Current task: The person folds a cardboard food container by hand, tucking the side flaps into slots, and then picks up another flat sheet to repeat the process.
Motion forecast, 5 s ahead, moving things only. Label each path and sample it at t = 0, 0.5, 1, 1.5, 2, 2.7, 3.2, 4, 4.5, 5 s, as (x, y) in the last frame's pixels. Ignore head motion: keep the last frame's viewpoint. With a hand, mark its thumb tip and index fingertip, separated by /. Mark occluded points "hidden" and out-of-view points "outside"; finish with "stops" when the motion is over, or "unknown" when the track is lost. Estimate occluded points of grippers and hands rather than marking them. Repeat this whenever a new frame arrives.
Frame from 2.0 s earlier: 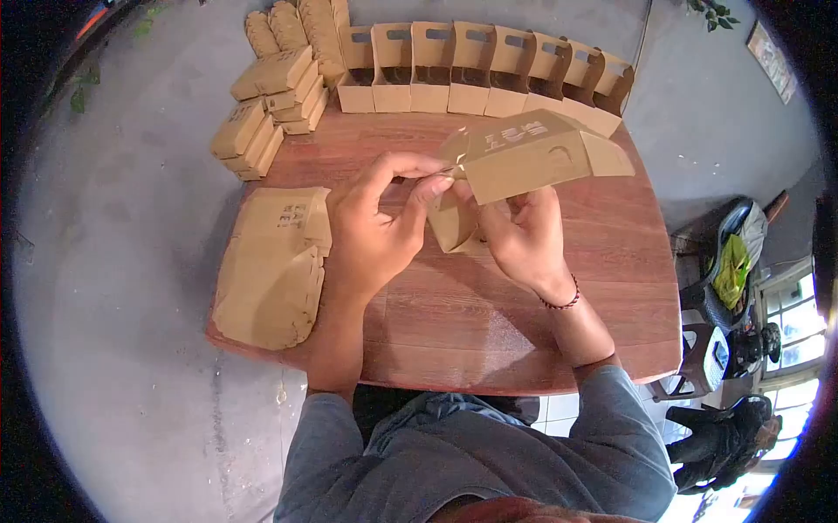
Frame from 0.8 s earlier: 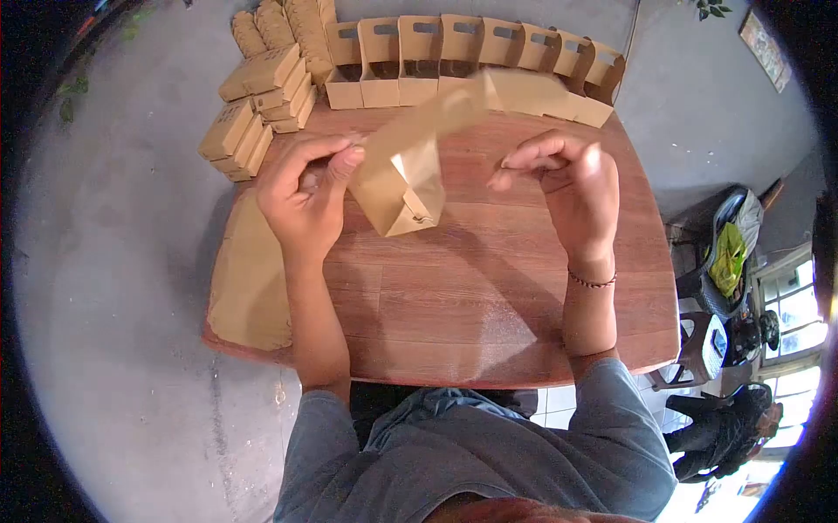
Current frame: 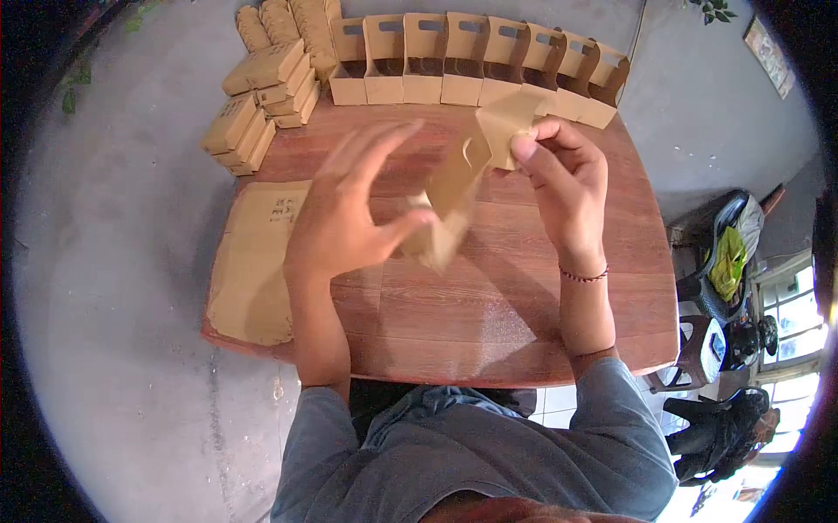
brown cardboard clamshell food box: (465, 177) (465, 162) (451, 185) (459, 165) (461, 169) (457, 172) (452, 178) (449, 212) (445, 233) (452, 222)
left hand: (431, 206)/(418, 128) (441, 166)/(427, 155) (420, 176)/(416, 172) (436, 169)/(431, 163) (434, 168)/(430, 155) (437, 171)/(424, 158) (429, 174)/(419, 161) (438, 183)/(419, 183) (455, 190)/(430, 143) (435, 182)/(416, 123)
right hand: (516, 140)/(514, 139) (476, 163)/(484, 160) (467, 175)/(471, 168) (460, 175)/(467, 162) (461, 174)/(470, 163) (456, 182)/(463, 169) (455, 181)/(460, 169) (460, 183)/(462, 172) (448, 192)/(448, 182) (442, 182)/(439, 179)

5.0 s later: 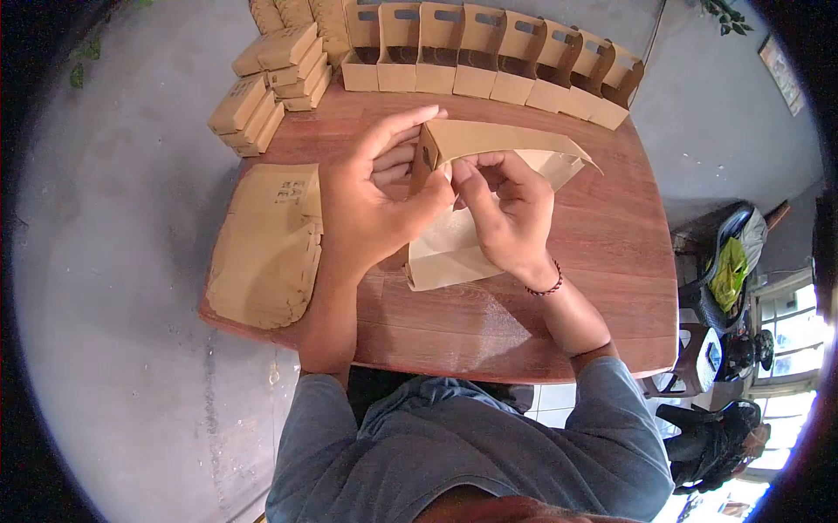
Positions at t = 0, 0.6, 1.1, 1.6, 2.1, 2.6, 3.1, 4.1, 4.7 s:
brown cardboard clamshell food box: (465, 209) (460, 203) (399, 176) (439, 176) (455, 178) (450, 202) (450, 202) (452, 205) (467, 208)
left hand: (451, 167)/(434, 108) (430, 139)/(435, 100) (305, 96)/(300, 84) (360, 103)/(326, 81) (440, 133)/(438, 108) (458, 158)/(457, 123) (459, 161)/(463, 129) (460, 169)/(465, 130) (458, 175)/(449, 130)
right hand: (457, 169)/(453, 166) (444, 172)/(443, 158) (511, 147)/(532, 126) (531, 130)/(539, 131) (492, 161)/(502, 155) (481, 162)/(491, 161) (484, 165)/(495, 165) (481, 176)/(495, 180) (458, 171)/(473, 143)

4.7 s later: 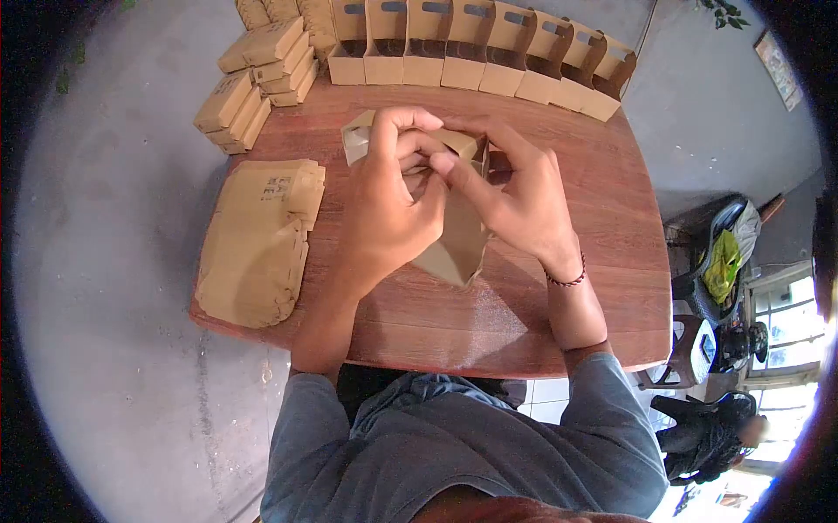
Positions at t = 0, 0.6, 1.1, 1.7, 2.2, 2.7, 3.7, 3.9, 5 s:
brown cardboard clamshell food box: (452, 203) (441, 210) (457, 116) (452, 160) (433, 170) (424, 139) (416, 133) (414, 131) (443, 142)
left hand: (442, 169)/(432, 122) (442, 165)/(423, 120) (393, 174)/(362, 129) (423, 147)/(423, 143) (422, 141)/(428, 135) (424, 150)/(420, 154) (421, 155)/(420, 158) (423, 157)/(421, 154) (461, 195)/(433, 156)
right hand: (441, 165)/(458, 135) (457, 164)/(464, 130) (571, 82)/(559, 64) (510, 110)/(542, 60) (455, 142)/(470, 121) (464, 145)/(474, 127) (467, 170)/(454, 159) (465, 173)/(451, 159) (465, 223)/(472, 168)

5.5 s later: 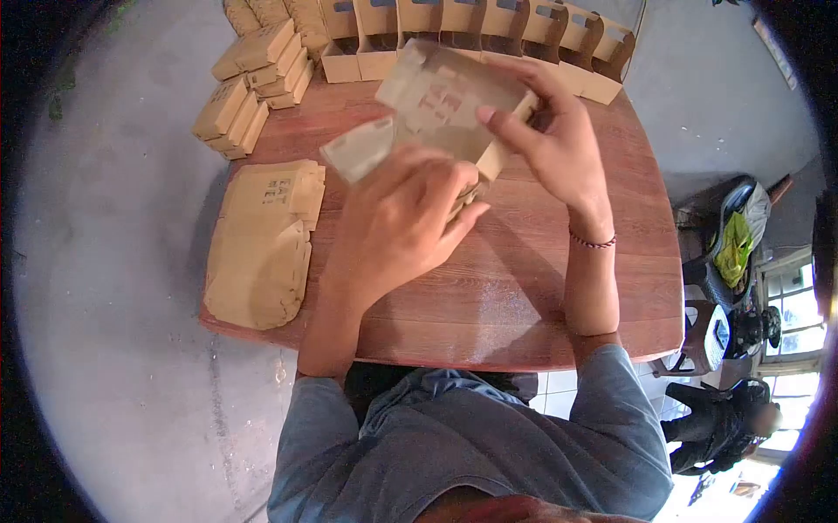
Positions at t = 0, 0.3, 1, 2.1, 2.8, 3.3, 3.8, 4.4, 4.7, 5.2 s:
brown cardboard clamshell food box: (432, 124) (447, 83) (366, 89) (341, 87) (340, 107) (318, 107) (351, 98) (450, 140) (399, 161) (396, 186)
left hand: (468, 202)/(466, 177) (338, 135)/(248, 86) (273, 162)/(319, 91) (336, 96)/(287, 66) (336, 89)/(284, 68) (321, 97)/(284, 63) (389, 124)/(366, 62) (258, 161)/(400, 75) (258, 236)/(375, 130) (271, 175)/(375, 134)
right hand: (481, 121)/(493, 62) (546, 70)/(562, 40) (454, 164)/(511, 50) (439, 184)/(426, 109) (448, 177)/(434, 99) (416, 198)/(415, 109) (396, 234)/(401, 93) (486, 135)/(504, 47) (483, 179)/(507, 85) (522, 84)/(481, 86)

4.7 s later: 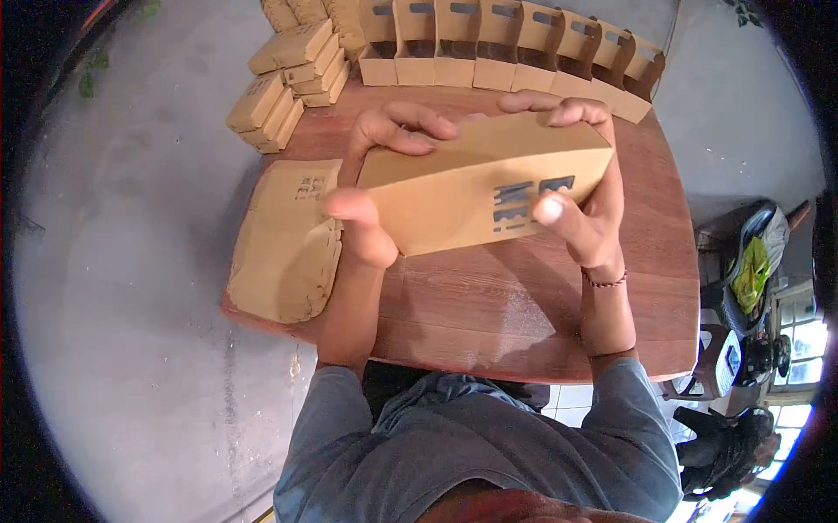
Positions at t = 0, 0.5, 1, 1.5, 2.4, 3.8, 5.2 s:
brown cardboard clamshell food box: (482, 183) (472, 196) (479, 152) (310, 81) (251, 91) (238, 101) (238, 101)
left hand: (315, 234)/(429, 142) (327, 175)/(428, 145) (346, 99)/(411, 110) (262, 92)/(272, 87) (225, 91)/(233, 100) (308, 183)/(284, 154) (296, 301)/(294, 259)
right hand: (528, 197)/(553, 110) (563, 106)/(523, 104) (544, 126)/(528, 81) (533, 85)/(541, 65) (449, 176)/(454, 140) (454, 176)/(458, 144) (456, 178)/(458, 153)

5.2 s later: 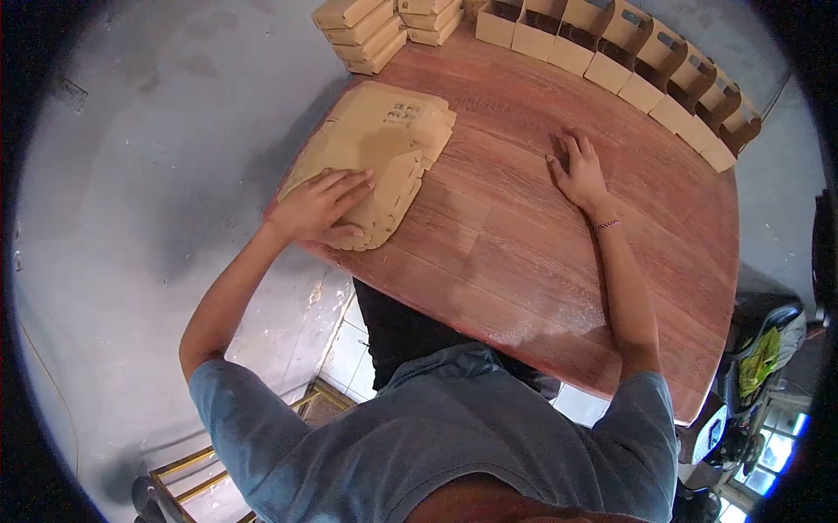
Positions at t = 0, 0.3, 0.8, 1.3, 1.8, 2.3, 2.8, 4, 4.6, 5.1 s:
flat printed cardboard box blank: (373, 160) (373, 160) (368, 158) (360, 153) (425, 67) (546, 217) (551, 220) hidden hidden hidden
flat printed cardboard box blank: hidden hidden hidden hidden (369, 162) (369, 162) (378, 165) (545, 216) stops
flat printed cardboard box blank: hidden hidden hidden hidden hidden hidden hidden (371, 159) (373, 152) (374, 127)
left hand: (359, 228)/(370, 183) (361, 224)/(371, 190) (361, 206)/(363, 191) (360, 223)/(367, 212) (384, 237)/(389, 206) (374, 243)/(379, 196) (369, 225)/(376, 198) (374, 240)/(373, 196) (361, 197)/(369, 183) (370, 192)/(371, 182)
right hand: (555, 157)/(562, 134) (553, 158)/(560, 137) (505, 174)/(505, 156) (403, 216)/(395, 204) (502, 88)/(498, 79) (578, 295)/(567, 265) (532, 278)/(526, 230) (554, 297)/(539, 265) (536, 269)/(536, 229) (419, 147)/(412, 124)

